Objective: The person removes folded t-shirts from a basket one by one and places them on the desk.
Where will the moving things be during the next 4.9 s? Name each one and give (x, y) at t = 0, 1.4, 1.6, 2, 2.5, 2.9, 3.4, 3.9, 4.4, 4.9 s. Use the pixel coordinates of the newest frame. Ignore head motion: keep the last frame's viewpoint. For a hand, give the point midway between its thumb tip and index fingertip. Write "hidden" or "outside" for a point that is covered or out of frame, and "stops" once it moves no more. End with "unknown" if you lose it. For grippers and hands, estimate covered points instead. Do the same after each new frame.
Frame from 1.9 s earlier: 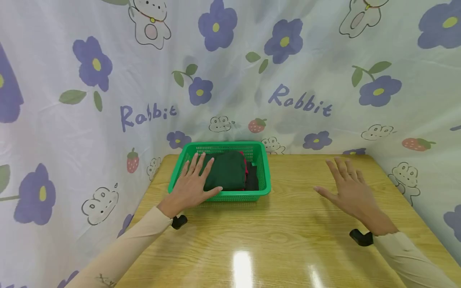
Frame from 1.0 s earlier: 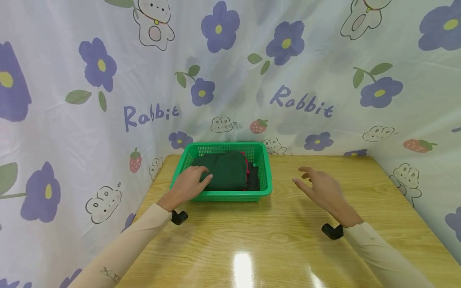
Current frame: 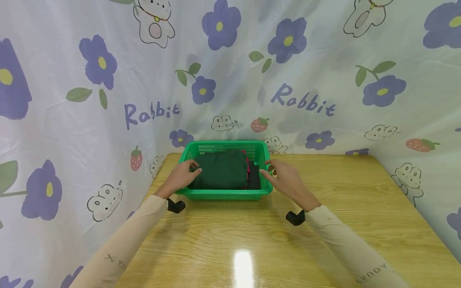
dark green folded t-shirt: (222, 170) (220, 169) (220, 169) (220, 170) (220, 170) (220, 171) (220, 170) (222, 170) (227, 168) (232, 165)
left hand: (192, 169) (195, 165) (195, 165) (195, 166) (197, 166) (199, 166) (199, 169) (199, 167) (203, 164) (209, 162)
right hand: (254, 169) (230, 167) (230, 167) (228, 168) (227, 168) (226, 170) (225, 170) (228, 168) (234, 165) (240, 162)

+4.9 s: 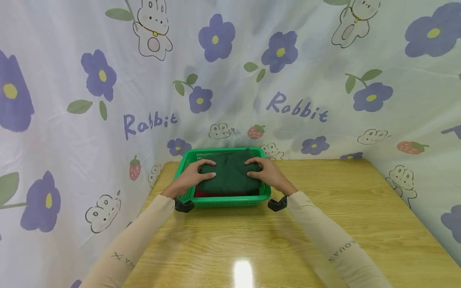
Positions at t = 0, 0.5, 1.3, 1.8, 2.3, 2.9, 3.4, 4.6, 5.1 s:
dark green folded t-shirt: (230, 172) (239, 171) (254, 169) (262, 168) (276, 167) (295, 168) (308, 172) (325, 176) (327, 179)
left hand: (207, 170) (216, 170) (231, 167) (240, 165) (253, 164) (272, 166) (287, 169) (305, 176) (307, 178)
right hand: (238, 169) (248, 168) (264, 167) (273, 166) (287, 166) (305, 167) (319, 170) (334, 175) (336, 177)

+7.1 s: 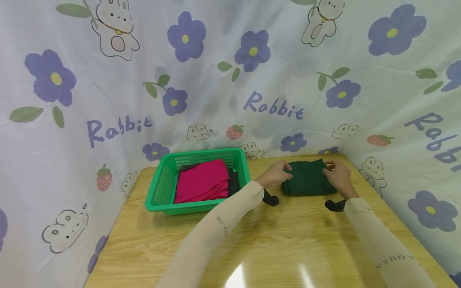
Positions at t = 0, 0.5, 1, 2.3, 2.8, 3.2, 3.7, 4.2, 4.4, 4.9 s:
left hand: (285, 174) (275, 171) (248, 168) (199, 168) (185, 169) (176, 171) (177, 176) stops
right hand: (317, 166) (298, 162) (278, 162) (232, 168) (217, 173) (212, 175) (210, 178) (210, 179) (211, 177) (212, 174)

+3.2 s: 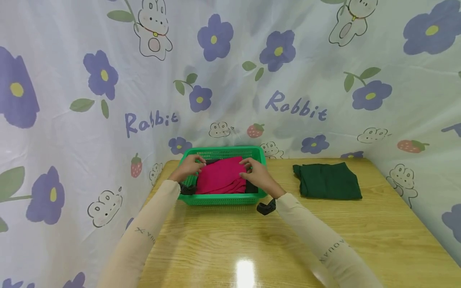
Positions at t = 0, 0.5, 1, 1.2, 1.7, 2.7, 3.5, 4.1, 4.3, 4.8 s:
left hand: (198, 164) (198, 168) (200, 173) (200, 173) (198, 171) (202, 176) (200, 174) (201, 176) (204, 176) (206, 177)
right hand: (231, 170) (229, 172) (229, 173) (230, 172) (231, 169) (222, 175) (222, 173) (226, 172) stops

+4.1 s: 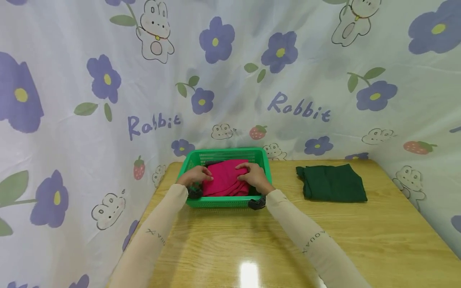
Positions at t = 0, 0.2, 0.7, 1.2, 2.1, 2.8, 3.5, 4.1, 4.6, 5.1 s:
bright pink folded t-shirt: (225, 178) (227, 178) (227, 178) (227, 177) (235, 174) (251, 174) (266, 176) (282, 183) (296, 191) (305, 200)
left hand: (204, 178) (206, 178) (209, 180) (209, 175) (215, 171) (228, 170) (241, 172) (255, 180) (268, 190) (278, 198)
right hand: (229, 174) (230, 175) (230, 176) (231, 173) (241, 169) (260, 168) (275, 171) (292, 178) (307, 187) (318, 196)

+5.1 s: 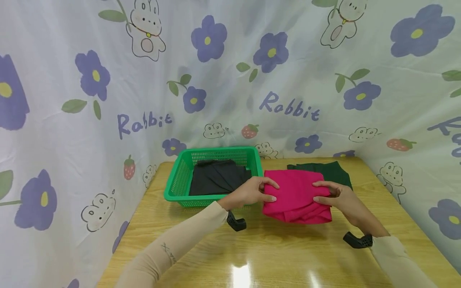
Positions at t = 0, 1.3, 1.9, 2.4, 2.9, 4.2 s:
bright pink folded t-shirt: (297, 196) (306, 216) (305, 218) (304, 216) stops
left hand: (271, 195) (281, 217) (280, 219) (279, 216) (278, 216) (267, 194)
right hand: (308, 192) (315, 210) (313, 214) (311, 211) (311, 210) (302, 187)

